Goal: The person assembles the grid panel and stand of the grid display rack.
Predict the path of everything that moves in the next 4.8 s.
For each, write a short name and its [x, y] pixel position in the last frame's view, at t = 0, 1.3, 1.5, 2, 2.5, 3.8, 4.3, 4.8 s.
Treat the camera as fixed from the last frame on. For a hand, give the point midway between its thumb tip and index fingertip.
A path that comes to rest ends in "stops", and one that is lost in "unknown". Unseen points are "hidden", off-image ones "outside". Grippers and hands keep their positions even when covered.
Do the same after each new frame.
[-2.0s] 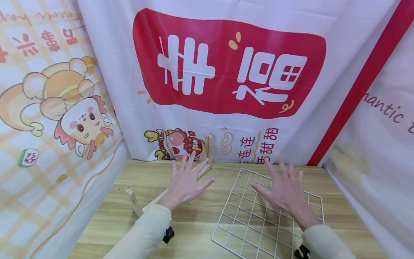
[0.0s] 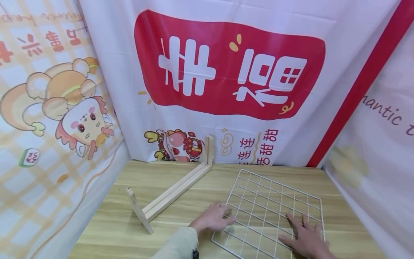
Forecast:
white wire grid panel: [272, 219] [271, 218] [270, 217] [274, 213] [277, 206] [289, 198] [291, 196] [293, 195]
left hand: [231, 213] [225, 209] [223, 207] [223, 203] [222, 199] [166, 181] [133, 183] [125, 184]
right hand: [279, 223] [279, 221] [278, 219] [263, 203] [259, 194] [270, 187] [272, 185] [273, 184]

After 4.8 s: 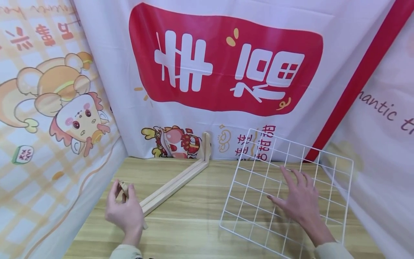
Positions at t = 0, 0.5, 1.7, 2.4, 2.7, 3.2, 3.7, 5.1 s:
white wire grid panel: [290, 191] [292, 187] [275, 148] [267, 121] [258, 112] [250, 111] [253, 115] [250, 132]
wooden rack stand: [173, 188] [184, 190] [228, 193] [232, 192] stops
left hand: [122, 181] [130, 176] [181, 159] [186, 158] stops
right hand: [271, 180] [271, 177] [257, 141] [245, 116] [238, 111] [227, 109] [230, 112] [233, 128]

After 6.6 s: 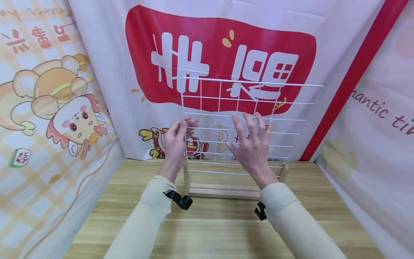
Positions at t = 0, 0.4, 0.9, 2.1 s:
white wire grid panel: [243, 132] [240, 133] [243, 135] [240, 142]
left hand: [186, 118] [184, 118] [185, 120] [183, 128]
right hand: [227, 128] [233, 128] [303, 110] [294, 119]

